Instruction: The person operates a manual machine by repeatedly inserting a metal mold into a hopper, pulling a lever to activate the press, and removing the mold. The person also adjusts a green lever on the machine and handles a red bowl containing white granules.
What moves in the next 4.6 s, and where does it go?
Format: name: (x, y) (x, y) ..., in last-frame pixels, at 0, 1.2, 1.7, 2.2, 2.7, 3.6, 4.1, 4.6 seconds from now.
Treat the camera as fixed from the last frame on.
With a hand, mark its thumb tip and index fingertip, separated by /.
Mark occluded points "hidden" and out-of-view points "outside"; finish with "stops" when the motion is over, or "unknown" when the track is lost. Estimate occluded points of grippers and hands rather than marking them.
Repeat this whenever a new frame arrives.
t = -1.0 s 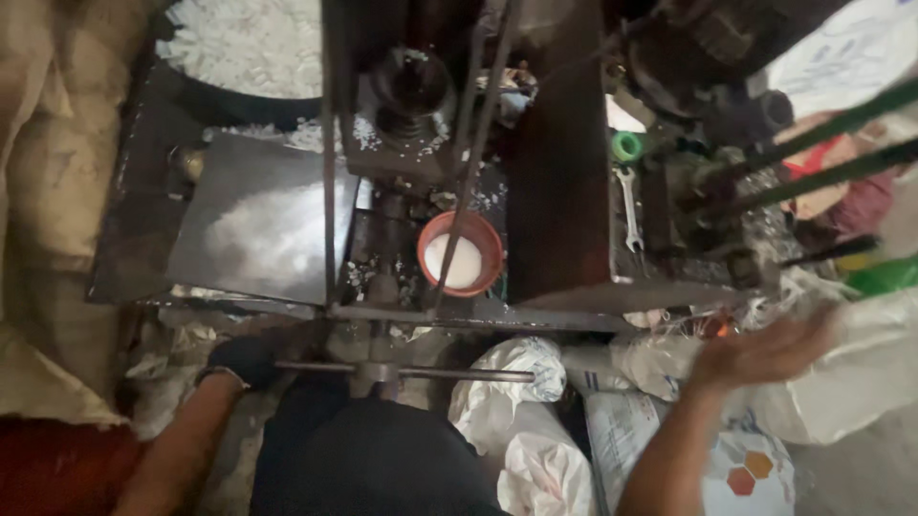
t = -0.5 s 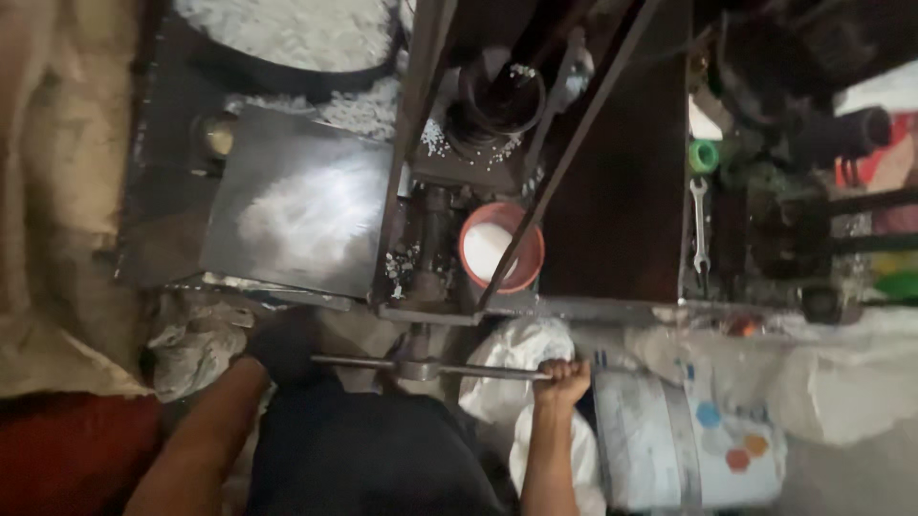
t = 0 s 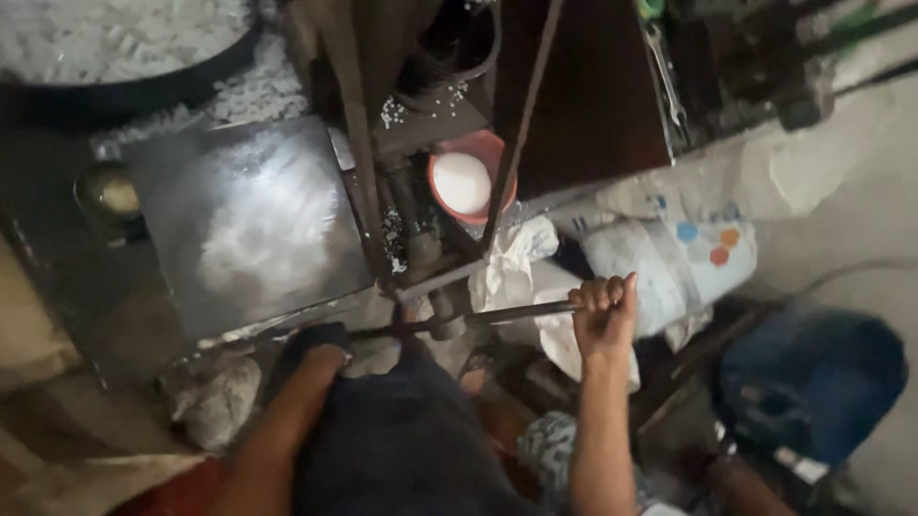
metal T-bar screw handle: (462, 320) (485, 304) stops
rectangular metal mold: (341, 148) (331, 154) (305, 172) (274, 193) (271, 226) (292, 223) (280, 228) (267, 233)
left hand: (354, 354)/(346, 339) (343, 192)/(335, 176) (350, 157)/(335, 127) (287, 213)/(244, 184) (232, 289)/(237, 281) (343, 210)/(339, 176) (362, 152)/(352, 144) (285, 260)/(249, 197)
right hand: (627, 279)/(608, 303) (438, 136)/(440, 130) (418, 138)/(412, 147) (426, 201)/(421, 190) (258, 266)/(302, 191) (429, 229)/(431, 223) (442, 218)/(446, 210) (434, 214)/(437, 209)

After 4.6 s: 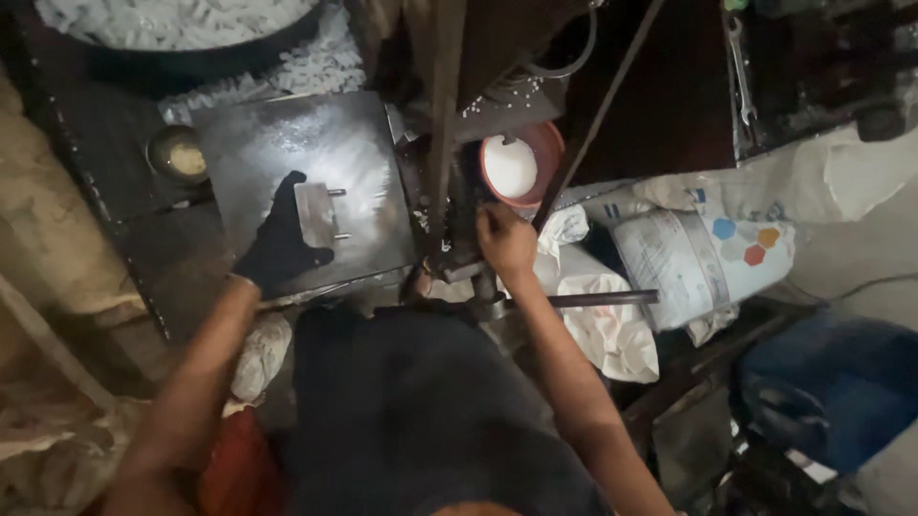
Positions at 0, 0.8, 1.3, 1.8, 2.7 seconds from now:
rectangular metal mold: (316, 214) (367, 194) (373, 213) (320, 225) (312, 210)
left hand: (334, 242)/(306, 178) (371, 237)/(361, 164) (379, 229)/(375, 175) (334, 256)/(315, 180) (294, 200)/(287, 193)
right hand: (481, 209)/(484, 204) (485, 208)/(487, 201) (487, 210)/(489, 203) (460, 246)/(458, 236) (355, 236)/(354, 240)

